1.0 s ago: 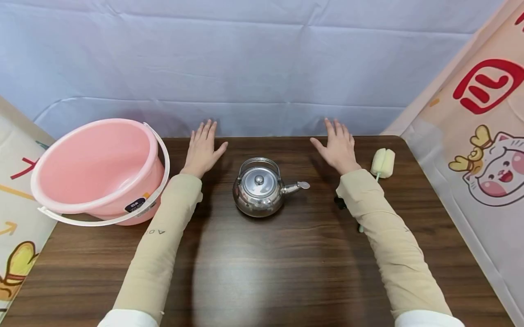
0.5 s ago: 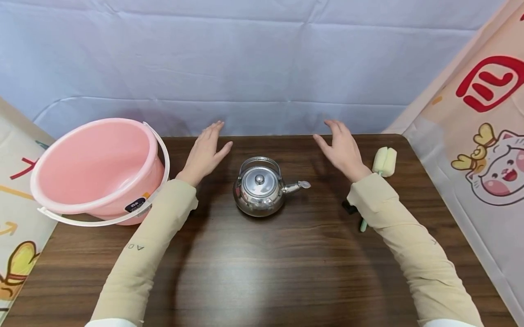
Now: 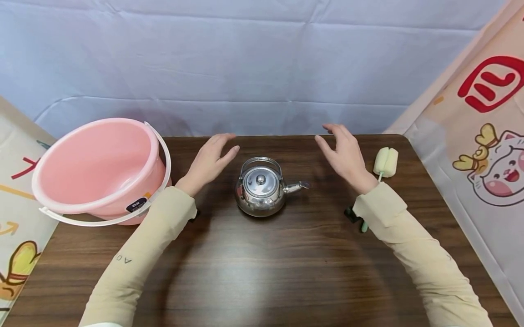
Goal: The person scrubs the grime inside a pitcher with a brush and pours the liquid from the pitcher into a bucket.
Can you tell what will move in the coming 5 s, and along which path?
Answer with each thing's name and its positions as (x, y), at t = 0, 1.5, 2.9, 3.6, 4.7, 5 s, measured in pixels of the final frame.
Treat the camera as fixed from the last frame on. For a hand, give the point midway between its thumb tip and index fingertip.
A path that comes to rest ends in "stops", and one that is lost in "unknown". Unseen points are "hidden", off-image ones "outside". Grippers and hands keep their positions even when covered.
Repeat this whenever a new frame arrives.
left hand: (244, 142) (269, 173) (272, 177) stops
right hand: (324, 132) (294, 166) (290, 179) (292, 181) (288, 186) (288, 186)

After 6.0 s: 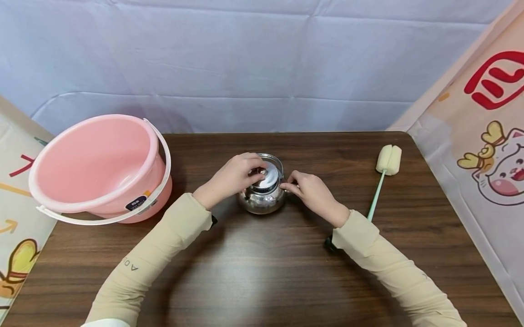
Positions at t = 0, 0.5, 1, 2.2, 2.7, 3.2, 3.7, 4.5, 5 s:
round steel kettle lid: (264, 175) (261, 170) (259, 166) (241, 152) (232, 147) (228, 150) (228, 157) (225, 166) (224, 169)
left hand: (272, 172) (270, 167) (268, 163) (250, 150) (240, 144) (236, 147) (235, 153) (233, 162) (231, 165)

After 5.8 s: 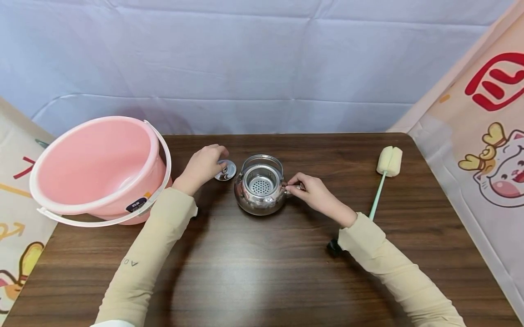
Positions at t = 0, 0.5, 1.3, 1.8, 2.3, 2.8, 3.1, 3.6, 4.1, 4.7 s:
left hand: (234, 159) (246, 159) (262, 173) (267, 185) (268, 193) (268, 196) (269, 198) (267, 197) (267, 196) (268, 191)

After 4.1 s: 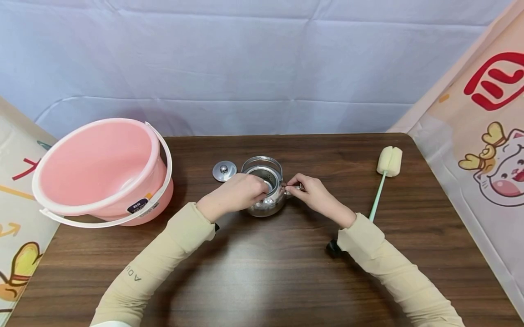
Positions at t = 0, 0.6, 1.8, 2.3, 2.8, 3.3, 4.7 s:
perforated steel strainer cup: (262, 183) (262, 182) (264, 169) (256, 159) (246, 150) (234, 144) (209, 148)
left hand: (267, 196) (268, 192) (270, 181) (261, 169) (249, 162) (241, 156) (218, 156)

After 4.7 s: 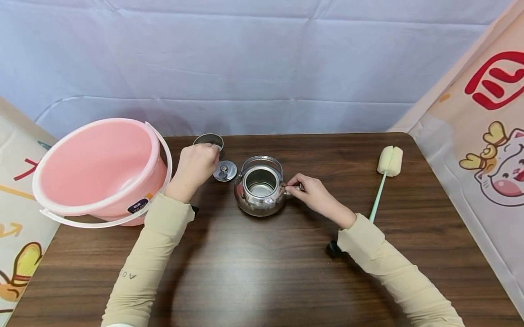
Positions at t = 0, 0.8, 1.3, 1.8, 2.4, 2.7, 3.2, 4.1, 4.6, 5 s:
perforated steel strainer cup: (209, 148) (203, 153) (199, 158) (197, 162) (197, 165) stops
left hand: (219, 156) (213, 163) (211, 165) (211, 166) (210, 168) (210, 171) (210, 172) (234, 165) (245, 165) (247, 166)

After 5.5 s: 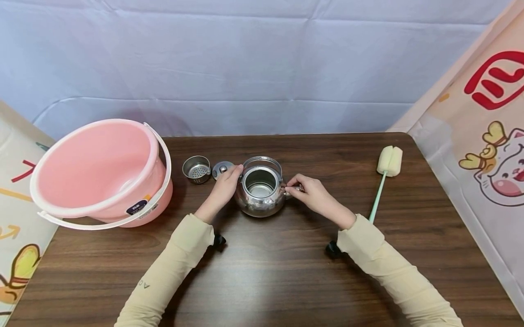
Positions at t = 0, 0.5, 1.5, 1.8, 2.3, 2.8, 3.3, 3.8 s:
right hand: (293, 187) (293, 187) (315, 179) (329, 180) (354, 179) (375, 178) (382, 187) (382, 189)

